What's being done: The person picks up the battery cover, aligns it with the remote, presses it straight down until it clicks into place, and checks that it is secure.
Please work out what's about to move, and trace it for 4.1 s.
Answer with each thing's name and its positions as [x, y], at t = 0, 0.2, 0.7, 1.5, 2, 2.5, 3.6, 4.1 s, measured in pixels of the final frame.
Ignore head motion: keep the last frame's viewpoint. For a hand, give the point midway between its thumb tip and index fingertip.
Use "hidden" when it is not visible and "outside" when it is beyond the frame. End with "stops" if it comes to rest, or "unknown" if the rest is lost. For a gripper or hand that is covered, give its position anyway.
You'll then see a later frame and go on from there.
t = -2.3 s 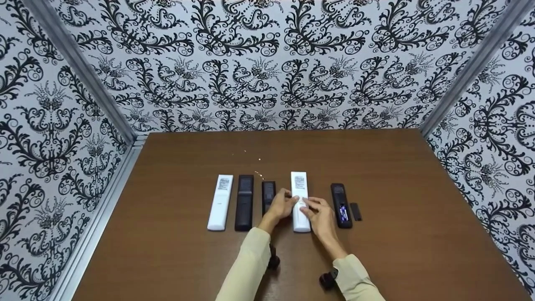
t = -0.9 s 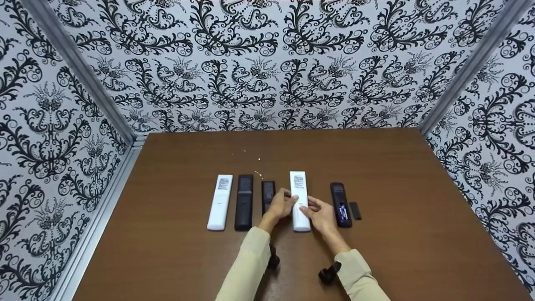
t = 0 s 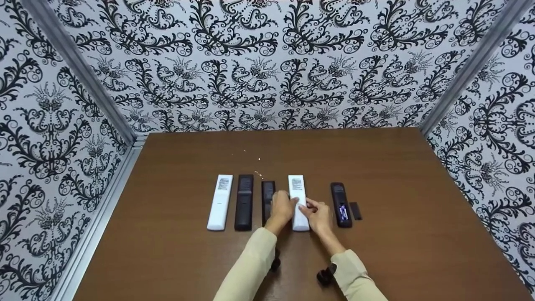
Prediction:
left hand: [297, 202] [297, 202] [311, 199] [336, 208] [344, 209] [344, 210] [341, 205] [338, 203]
right hand: [304, 205] [306, 205] [325, 207] [357, 208] [359, 214] [358, 216] stops

